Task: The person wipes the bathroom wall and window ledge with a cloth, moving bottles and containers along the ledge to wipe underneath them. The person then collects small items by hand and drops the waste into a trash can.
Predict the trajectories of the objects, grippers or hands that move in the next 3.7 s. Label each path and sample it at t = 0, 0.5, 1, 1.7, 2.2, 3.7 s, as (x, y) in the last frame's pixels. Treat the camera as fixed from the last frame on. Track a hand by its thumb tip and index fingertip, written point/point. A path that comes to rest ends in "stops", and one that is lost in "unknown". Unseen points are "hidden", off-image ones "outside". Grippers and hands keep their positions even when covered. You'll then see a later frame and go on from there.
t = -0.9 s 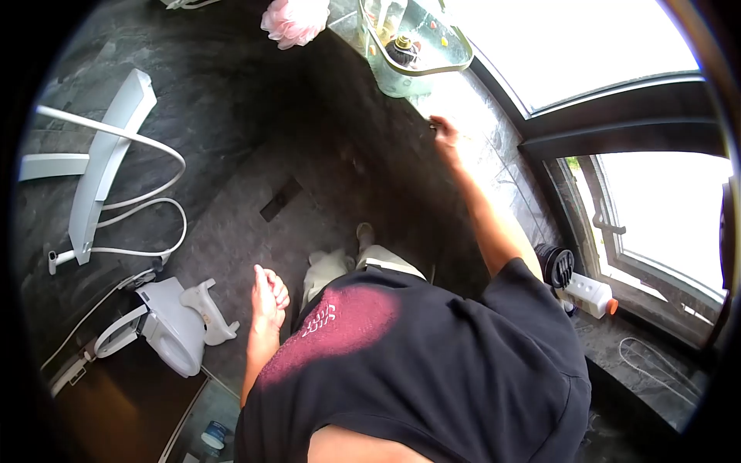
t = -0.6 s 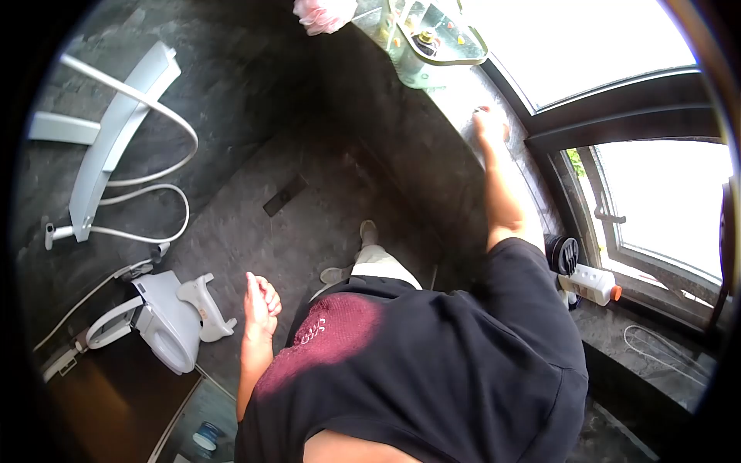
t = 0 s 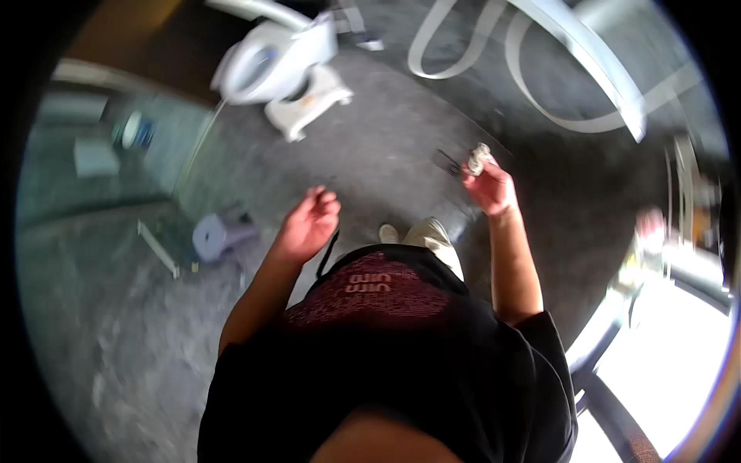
crumpled gray cloth: (478, 159) (333, 105) (189, 115) (121, 120) (111, 124) (82, 114)
left hand: (312, 188)/(317, 192) (211, 178)/(212, 174) (158, 192)/(163, 191) (101, 149)/(103, 144) (88, 153)/(91, 150) (77, 137)/(80, 130)
right hand: (486, 161)/(477, 150) (338, 99)/(332, 99) (189, 109)/(188, 114) (121, 117)/(120, 121) (110, 123)/(111, 124) (81, 114)/(82, 115)

